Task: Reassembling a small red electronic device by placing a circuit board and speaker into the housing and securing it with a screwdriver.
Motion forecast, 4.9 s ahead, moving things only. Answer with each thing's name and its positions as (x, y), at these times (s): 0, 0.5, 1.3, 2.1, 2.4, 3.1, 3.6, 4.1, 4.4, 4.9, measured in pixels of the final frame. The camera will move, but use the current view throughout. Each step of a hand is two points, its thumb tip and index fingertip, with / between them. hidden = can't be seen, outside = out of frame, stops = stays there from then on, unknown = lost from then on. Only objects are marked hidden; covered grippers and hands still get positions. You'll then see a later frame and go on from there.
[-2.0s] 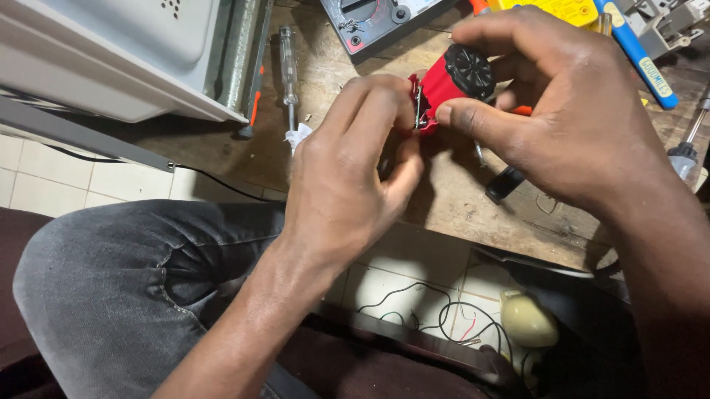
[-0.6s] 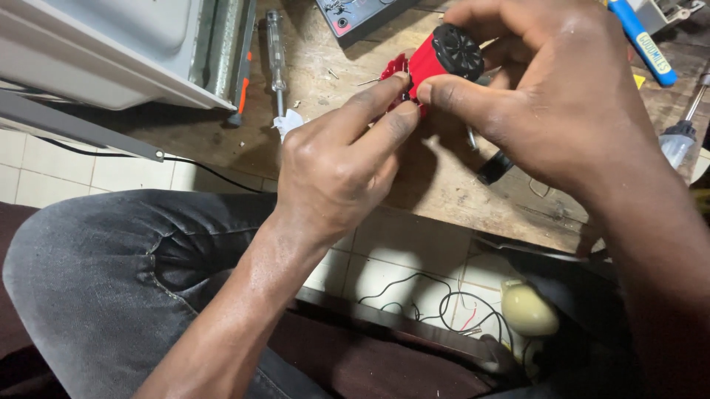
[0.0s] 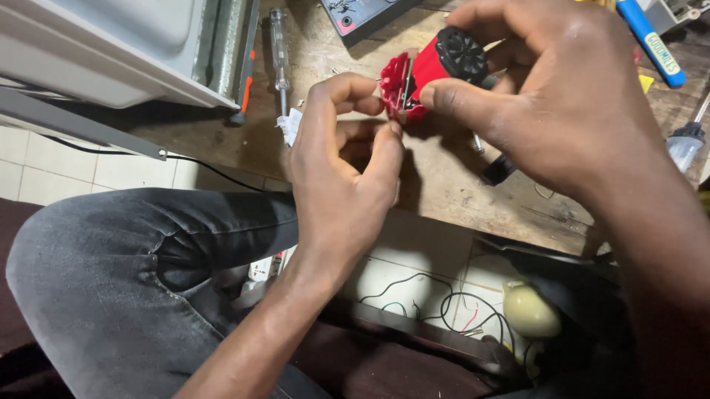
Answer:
red lower housing half: (398, 89) (393, 91) (393, 91) (393, 91) (393, 91) (393, 91) (385, 84) (389, 86) (388, 86) (391, 98)
metal nail: (477, 142) (446, 118) (380, 69) (386, 80) (386, 80) (360, 111) hidden hidden hidden hidden
left hand: (388, 129)/(376, 94) (446, 173)/(451, 164) (367, 63)/(378, 60) (370, 73)/(381, 76) (372, 73)/(383, 73) (359, 124)/(355, 101) (392, 107)/(392, 142) (393, 121)/(398, 133) (393, 122)/(396, 135) (423, 126)/(387, 78)
right hand: (432, 99)/(449, 36) (435, 98)/(446, 34) (426, 100)/(451, 33) (419, 101)/(447, 33) (419, 102)/(447, 32) (424, 101)/(452, 29) (417, 97)/(450, 31) (418, 96)/(452, 29) (421, 94)/(454, 25) (442, 91)/(445, 20)

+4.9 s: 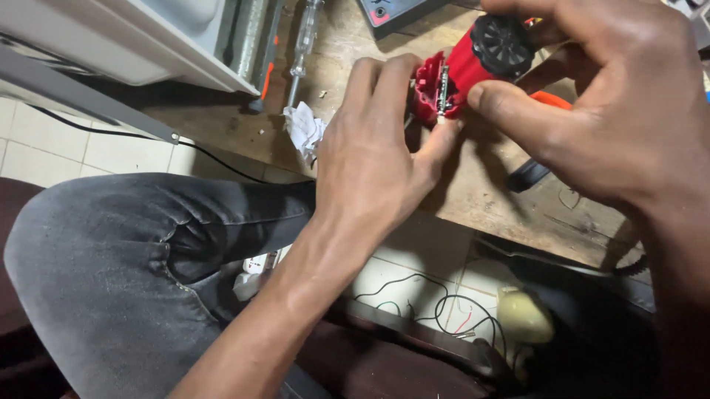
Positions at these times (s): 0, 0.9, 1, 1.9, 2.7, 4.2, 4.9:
red housing half with black speaker cap: (488, 54) (468, 56) (470, 55) (503, 45) (504, 59) (524, 46) (531, 38)
red lower housing half: (432, 91) (427, 102) (428, 102) (439, 89) (438, 94) (458, 94) (465, 91)
left hand: (452, 124)/(418, 71) (459, 123)/(430, 83) (459, 125)/(436, 81) (457, 122)/(437, 52) (454, 132)/(437, 56) (483, 130)/(477, 66) (490, 124)/(479, 61)
right hand: (477, 88)/(487, 14) (451, 87)/(474, 12) (453, 90)/(483, 12) (506, 81)/outside (520, 91)/outside (532, 82)/(538, 0) (537, 74)/outside

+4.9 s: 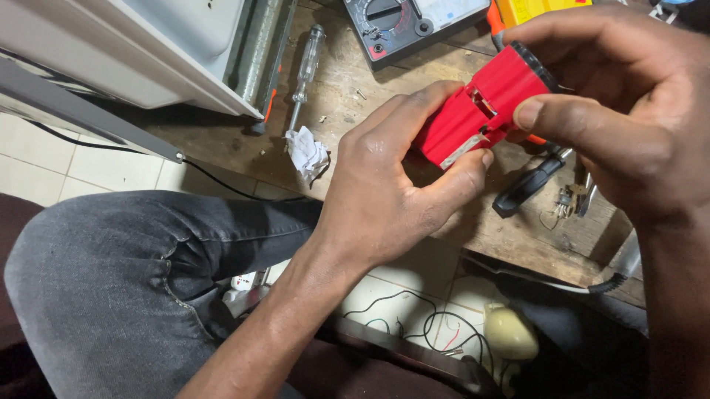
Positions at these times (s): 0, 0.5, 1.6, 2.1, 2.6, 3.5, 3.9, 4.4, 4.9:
red housing half with black speaker cap: (511, 82) (511, 87) (507, 92) (495, 102) (492, 76) (407, 125) (396, 120) (400, 124) (394, 126)
red lower housing half: (456, 131) (454, 130) (442, 127) (442, 132) (452, 132) (394, 180) (380, 179) (391, 179) (381, 182)
left hand: (477, 156)/(467, 101) (476, 158)/(454, 86) (455, 158)/(453, 83) (458, 158)/(449, 76) (484, 175)/(451, 28) (380, 75)/(400, 104) (389, 70)/(406, 88) (394, 76)/(407, 102) (381, 77)/(410, 111)
right hand: (517, 113)/(513, 42) (512, 120)/(507, 40) (518, 133)/(518, 36) (503, 146)/(503, 49) (487, 89)/(505, 44) (375, 189)/(408, 92) (342, 224)/(404, 83) (382, 194)/(410, 89) (361, 211)/(410, 84)

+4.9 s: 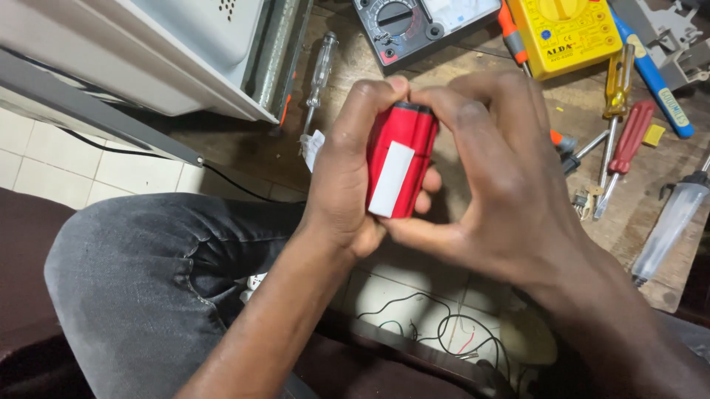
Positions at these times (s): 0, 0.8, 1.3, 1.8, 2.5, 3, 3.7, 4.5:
red housing half with black speaker cap: (408, 130) (419, 134) (410, 124) (417, 127) (453, 154) (449, 163) (483, 118) (501, 114)
red lower housing half: (396, 184) (409, 173) (397, 178) (402, 179) (420, 199) (415, 193) (429, 151) (456, 153)
left hand: (396, 83)/(424, 114) (410, 85)/(414, 127) (407, 77)/(403, 117) (412, 76)/(411, 120) (423, 73)/(444, 106) (413, 77)/(416, 135) (422, 96)/(444, 99) (466, 185)/(474, 125)
right hand: (376, 213)/(424, 88) (421, 156)/(423, 138) (429, 179)/(428, 172) (423, 193)/(427, 196) (443, 206)/(453, 119) (430, 228)/(426, 120) (463, 172)/(475, 85) (503, 130)/(494, 74)

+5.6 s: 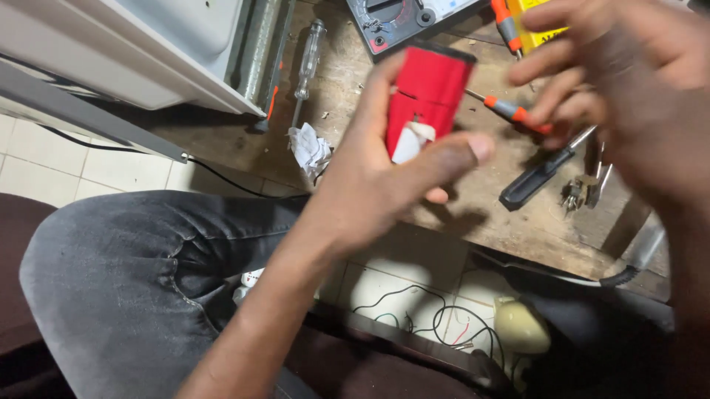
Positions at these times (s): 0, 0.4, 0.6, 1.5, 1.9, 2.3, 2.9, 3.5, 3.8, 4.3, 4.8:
red housing half with black speaker cap: (435, 74) (406, 62) (415, 76) (386, 75) (393, 79) (396, 78) (396, 83) (395, 87) (390, 91) (399, 93) (391, 95)
red lower housing half: (418, 126) (403, 117) (408, 124) (393, 123) (397, 128) (399, 127) (399, 132) (395, 133) stops
small orange and grey screwdriver: (508, 110) (508, 110) (499, 112) (433, 130) (431, 130) (435, 130) (430, 134) (423, 136) (419, 140) (405, 143) (396, 143)
left hand: (486, 147)/(436, 60) (431, 116)/(403, 54) (442, 135)/(405, 65) (432, 123)/(375, 15) (425, 135)/(389, 33) (426, 135)/(392, 36) (424, 137)/(394, 44) (412, 139)/(399, 49) (418, 137)/(391, 55) (394, 58)/(388, 60) (383, 67)/(381, 52)
right hand: (592, 5)/(525, 28) (528, 104)/(557, 91) (502, 124)/(518, 111) (445, 144)/(451, 147) (446, 143)/(451, 147) (450, 141)/(450, 148) (443, 144)/(435, 164) (434, 145)/(429, 172) (424, 149)/(425, 174) (409, 153)/(402, 180) (405, 155)/(383, 162)

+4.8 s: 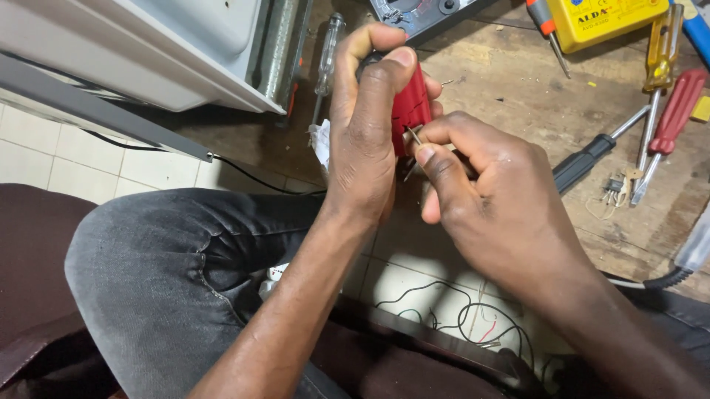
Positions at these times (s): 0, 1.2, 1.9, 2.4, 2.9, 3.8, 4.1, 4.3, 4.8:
red housing half with black speaker cap: (410, 86) (416, 89) (445, 66) (430, 100) (437, 117) (441, 87) (461, 82) (465, 90) (466, 94)
red lower housing half: (409, 130) (409, 139) (430, 131) (425, 156) (426, 168) (434, 141) (450, 147) (453, 155) (457, 153)
small orange and grey screwdriver: (416, 136) (492, 136) (514, 118) (490, 126) (466, 102) (504, 116) (529, 103) (528, 102) (500, 71)
left hand: (401, 58)/(400, 41) (407, 75)/(425, 12) (373, 25)/(433, 17) (408, 29)/(455, 63) (428, 68)/(455, 48) (416, 65)/(447, 31) (464, 121)/(474, 29) (465, 127)/(483, 36) (447, 135)/(479, 49)
right hand: (426, 149)/(403, 156) (414, 150)/(440, 90) (430, 178)/(458, 35) (424, 182)/(443, 56) (428, 191)/(457, 79) (444, 171)/(452, 42) (452, 182)/(474, 33) (456, 179)/(481, 43) (456, 184)/(480, 50)

